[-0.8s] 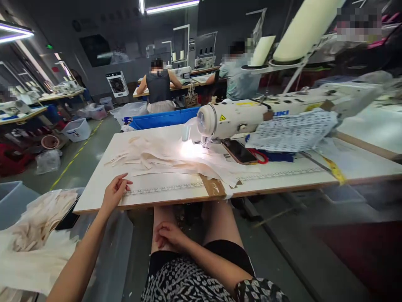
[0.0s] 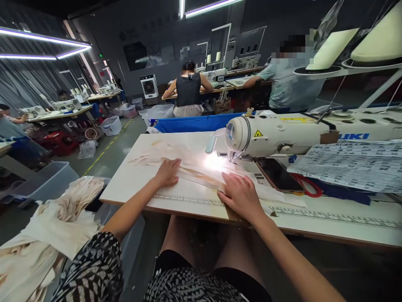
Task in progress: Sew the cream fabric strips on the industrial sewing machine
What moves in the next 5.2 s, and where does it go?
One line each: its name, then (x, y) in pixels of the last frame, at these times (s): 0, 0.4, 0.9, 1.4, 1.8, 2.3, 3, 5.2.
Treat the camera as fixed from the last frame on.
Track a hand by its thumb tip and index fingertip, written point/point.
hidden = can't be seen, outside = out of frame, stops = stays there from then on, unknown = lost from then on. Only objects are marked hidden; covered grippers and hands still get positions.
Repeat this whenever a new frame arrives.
pile of narrow cream fabric strips: (198, 171) (191, 167) (187, 156) (165, 147) (168, 142) (158, 149) stops
left hand: (176, 178)/(180, 163) (162, 167)/(167, 164) (170, 163)/(177, 146) (160, 155)/(158, 145) (162, 155)/(157, 144) (188, 170)/(190, 169) (176, 166)/(179, 161) (177, 164)/(178, 164)
right hand: (222, 189)/(222, 175) (214, 188)/(207, 186) (193, 169)/(201, 153) (180, 154)/(177, 148) (189, 148)/(194, 138) (182, 179)/(180, 177) (198, 188)/(191, 186) (273, 189)/(291, 185)

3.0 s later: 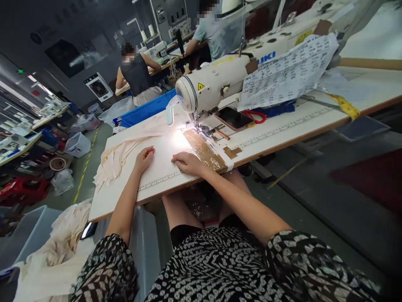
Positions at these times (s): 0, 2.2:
right hand: (177, 161)/(171, 163) (233, 132)/(244, 122)

